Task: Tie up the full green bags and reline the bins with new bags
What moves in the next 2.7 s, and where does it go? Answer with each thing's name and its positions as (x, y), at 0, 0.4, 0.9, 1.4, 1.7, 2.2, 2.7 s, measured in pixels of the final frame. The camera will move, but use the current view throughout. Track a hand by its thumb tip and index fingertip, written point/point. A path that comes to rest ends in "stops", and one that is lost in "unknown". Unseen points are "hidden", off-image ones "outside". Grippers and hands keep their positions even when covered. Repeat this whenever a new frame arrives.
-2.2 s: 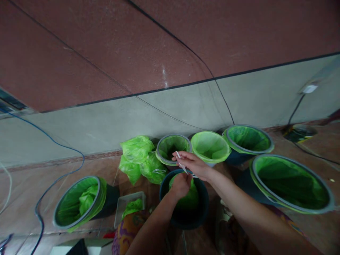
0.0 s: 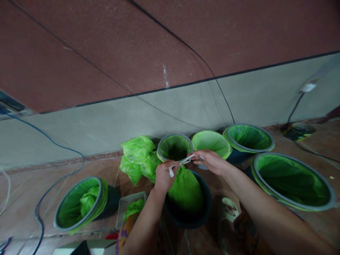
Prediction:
left hand: (179, 165)/(181, 167) (174, 172)/(172, 178) (191, 173)/(189, 173) (182, 164)/(182, 167) (183, 170)/(182, 167) (183, 167)/(186, 163) (185, 166)/(182, 163)
right hand: (192, 155)/(189, 158) (195, 162)/(200, 168) (184, 163)/(188, 169) (184, 165)/(186, 171) (187, 171)/(189, 176) (183, 165)/(183, 171) (184, 168)/(184, 170)

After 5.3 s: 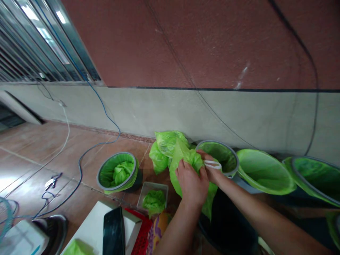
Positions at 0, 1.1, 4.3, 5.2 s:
full green drawstring bag: (190, 169) (163, 168) (202, 223) (202, 223)
empty green bin liner: (154, 201) (151, 200) outside (308, 232)
left hand: (203, 169)/(194, 161) (160, 194)/(158, 189) unknown
right hand: (193, 159)/(191, 161) (170, 170)/(171, 168) outside outside

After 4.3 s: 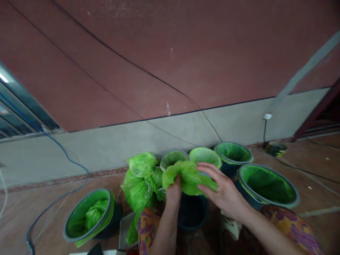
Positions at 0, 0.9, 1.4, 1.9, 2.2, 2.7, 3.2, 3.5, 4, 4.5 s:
empty green bin liner: (189, 177) (187, 177) (219, 192) (230, 189) (222, 187) (220, 195) (212, 185) (207, 186) (199, 202) (201, 222)
right hand: (198, 187)/(192, 171) (219, 182)/(221, 187) (208, 180)/(214, 185) (218, 167)/(215, 172) (216, 173)/(215, 166) (214, 172)/(212, 176) (257, 170)/(249, 166) (242, 180)/(236, 175) (225, 194)/(219, 195) (188, 195)/(186, 186)

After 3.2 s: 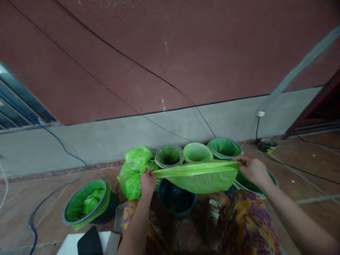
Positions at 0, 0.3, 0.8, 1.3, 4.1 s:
empty green bin liner: (198, 176) (193, 177) (186, 192) (185, 208) (202, 183)
left hand: (153, 175)/(155, 173) (153, 172)/(155, 170) (151, 173)/(154, 170) (165, 173)/(169, 168) (156, 175)/(159, 174)
right hand: (240, 164)/(234, 160) (224, 172)/(220, 168) (207, 184)/(204, 185) (175, 185)/(174, 177) (249, 163)/(244, 161)

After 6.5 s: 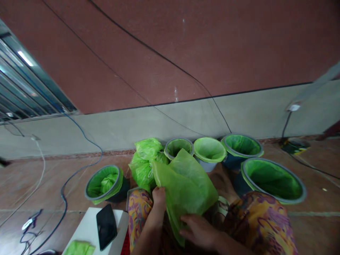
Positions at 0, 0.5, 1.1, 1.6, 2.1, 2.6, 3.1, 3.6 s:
empty green bin liner: (184, 190) (173, 191) (182, 193) (192, 188) (196, 173) (197, 176) (196, 173) (196, 184)
right hand: (182, 224)/(180, 218) (204, 170)/(194, 177) (212, 170)/(210, 171) (234, 167)/(233, 158) (248, 164)/(245, 163) (241, 170)/(236, 161) (249, 166)/(246, 165) (249, 157)/(247, 155)

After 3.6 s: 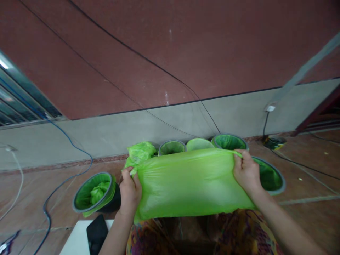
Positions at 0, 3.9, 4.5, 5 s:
empty green bin liner: (189, 184) (183, 183) (180, 189) (179, 189)
left hand: (136, 174)/(134, 169) (169, 171)/(168, 167) (180, 181)/(182, 186) (154, 179)/(154, 176)
right hand: (235, 155)/(233, 153) (182, 174)/(182, 179) (179, 178)/(183, 187) (201, 179)/(204, 179)

